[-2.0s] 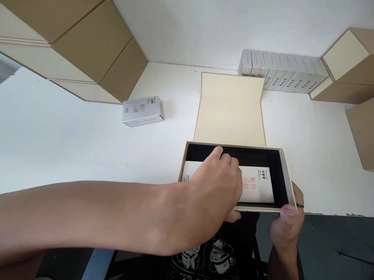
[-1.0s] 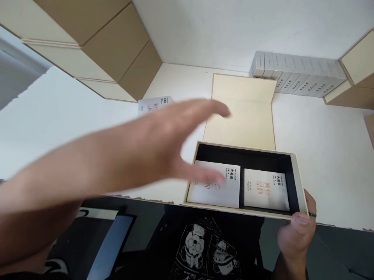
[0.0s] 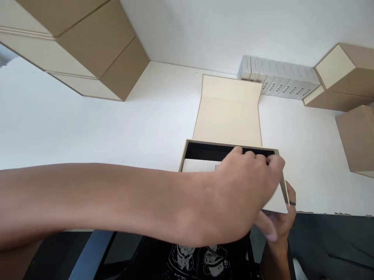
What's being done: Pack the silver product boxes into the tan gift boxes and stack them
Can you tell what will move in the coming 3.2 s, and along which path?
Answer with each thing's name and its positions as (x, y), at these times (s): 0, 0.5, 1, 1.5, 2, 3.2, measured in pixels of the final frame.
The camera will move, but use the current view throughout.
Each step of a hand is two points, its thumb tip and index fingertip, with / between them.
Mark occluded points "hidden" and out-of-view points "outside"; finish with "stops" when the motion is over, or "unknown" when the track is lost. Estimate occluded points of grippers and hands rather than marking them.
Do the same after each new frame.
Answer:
tan gift box with hinged lid: (234, 175) (232, 173) (230, 172) (230, 175) (230, 174) (234, 197)
silver product box: (269, 191) (257, 180) (255, 187) (249, 185) (247, 183) hidden
silver product box: (202, 167) (202, 167) (208, 176) (214, 184) (210, 183) hidden
left hand: (269, 241)/(263, 178) (246, 215)/(237, 174) (248, 217)/(250, 173) (201, 209)/(220, 175) (223, 206)/(227, 167) (157, 218)/(183, 207)
right hand: (279, 201)/(274, 179) (300, 227)/(272, 178) (253, 219)/(254, 180) (249, 197)/(236, 188) (244, 203)/(233, 186) outside

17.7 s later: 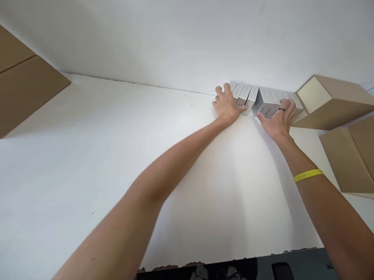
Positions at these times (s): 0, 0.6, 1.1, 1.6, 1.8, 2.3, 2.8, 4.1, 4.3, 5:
bunch of silver product boxes: (271, 103) (263, 100) (267, 100) (267, 98) (267, 98) (267, 102) stops
left hand: (241, 107)/(233, 87) (244, 111)/(230, 90) (253, 106)/(233, 87) (245, 106)/(225, 86) (245, 108)/(224, 88) (243, 110)/(225, 90) stops
right hand: (258, 112)/(278, 100) (247, 108)/(264, 101) (256, 107)/(271, 101) (249, 106)/(266, 95) (251, 108)/(273, 98) (250, 111)/(275, 101) (251, 111)/(275, 102) unknown

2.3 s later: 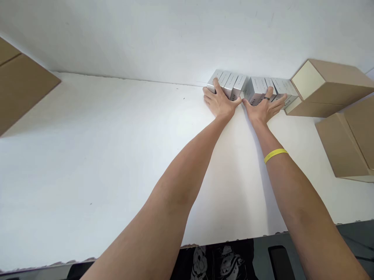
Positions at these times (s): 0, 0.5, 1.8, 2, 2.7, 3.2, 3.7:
bunch of silver product boxes: (227, 85) (227, 84) (226, 83) (227, 83) (227, 85) (227, 86) (221, 98)
bunch of silver product boxes: (259, 90) (260, 89) (260, 87) (260, 87) (260, 90) (260, 92) (257, 103)
left hand: (236, 100)/(215, 81) (236, 100)/(214, 80) (238, 100)/(215, 79) (238, 100)/(215, 77) (238, 102)/(216, 78) (237, 104)/(217, 78) (231, 115)/(211, 88)

